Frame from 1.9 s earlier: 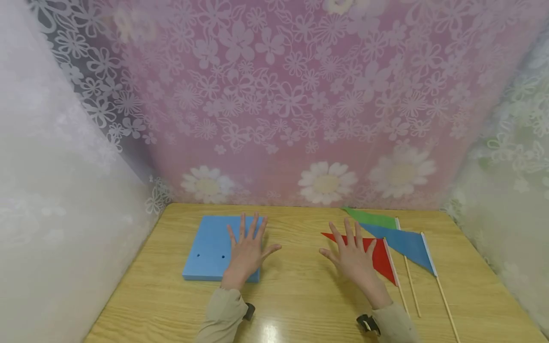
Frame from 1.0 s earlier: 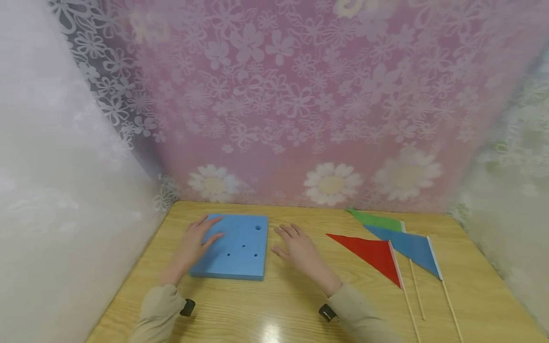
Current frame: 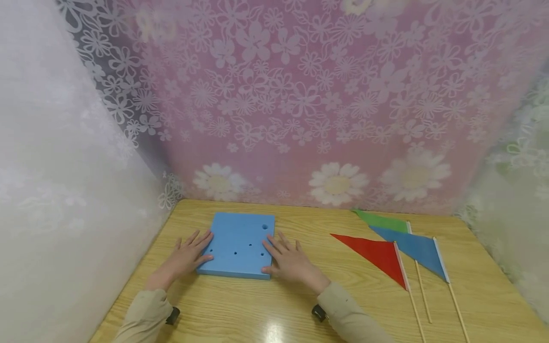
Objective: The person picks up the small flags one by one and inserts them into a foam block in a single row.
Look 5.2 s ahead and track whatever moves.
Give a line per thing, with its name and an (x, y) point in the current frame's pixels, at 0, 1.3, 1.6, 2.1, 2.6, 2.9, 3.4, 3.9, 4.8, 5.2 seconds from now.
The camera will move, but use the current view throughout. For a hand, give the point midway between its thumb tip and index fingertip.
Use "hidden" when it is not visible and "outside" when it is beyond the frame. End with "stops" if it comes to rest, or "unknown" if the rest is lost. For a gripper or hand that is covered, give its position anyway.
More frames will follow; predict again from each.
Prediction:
blue foam block: (239, 245) (270, 244) (276, 245) (286, 246) (299, 247) (307, 249) (311, 253) stops
left hand: (219, 244) (251, 245) (257, 245) (266, 246) (279, 247) (285, 250) (289, 255) (291, 256) unknown

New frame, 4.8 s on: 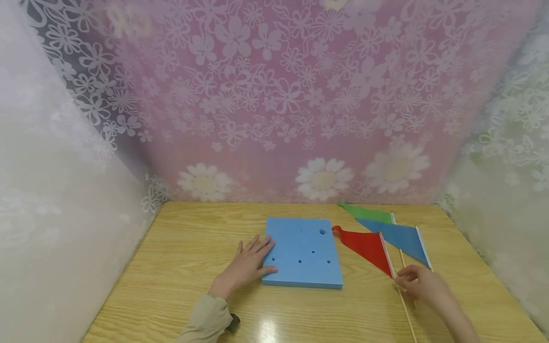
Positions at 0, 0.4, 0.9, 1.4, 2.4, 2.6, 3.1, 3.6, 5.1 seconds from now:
small red flag: (374, 251) (370, 249) (377, 238) (374, 218) (319, 190) (302, 185) (269, 181) (267, 192) (265, 202)
right hand: (400, 278) (400, 285) (400, 275) (393, 252) (332, 215) (314, 212) (280, 209) (276, 218) (278, 227)

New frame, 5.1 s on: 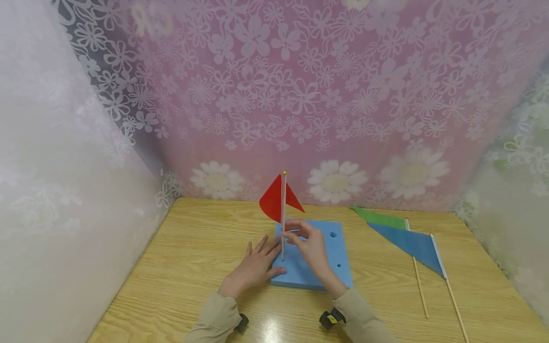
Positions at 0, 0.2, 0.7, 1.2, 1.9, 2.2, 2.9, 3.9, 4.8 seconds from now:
small green flag: (392, 221) (392, 221) (392, 221) (392, 221) (392, 221) (392, 221) (390, 219) (382, 207) (345, 184)
right hand: (290, 228) (296, 228) (356, 218) (413, 231) (423, 256) (420, 265) (419, 266) (392, 242) (349, 221)

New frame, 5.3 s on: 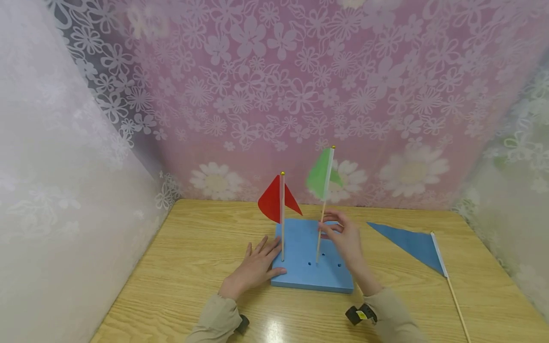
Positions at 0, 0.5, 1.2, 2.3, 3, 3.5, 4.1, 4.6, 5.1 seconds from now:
small green flag: (323, 179) (312, 187) (305, 199) stops
right hand: (326, 218) (316, 226) (313, 236) (317, 238) (393, 232) (439, 248) (454, 272) unknown

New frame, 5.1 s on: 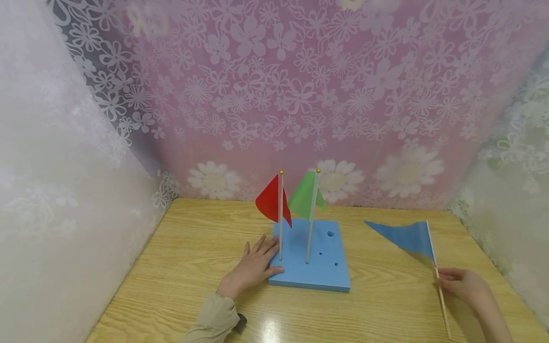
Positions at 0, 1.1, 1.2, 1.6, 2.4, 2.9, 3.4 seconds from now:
small blue flag: hidden (385, 209) (380, 205) (368, 195) (343, 193) (338, 199) (336, 202)

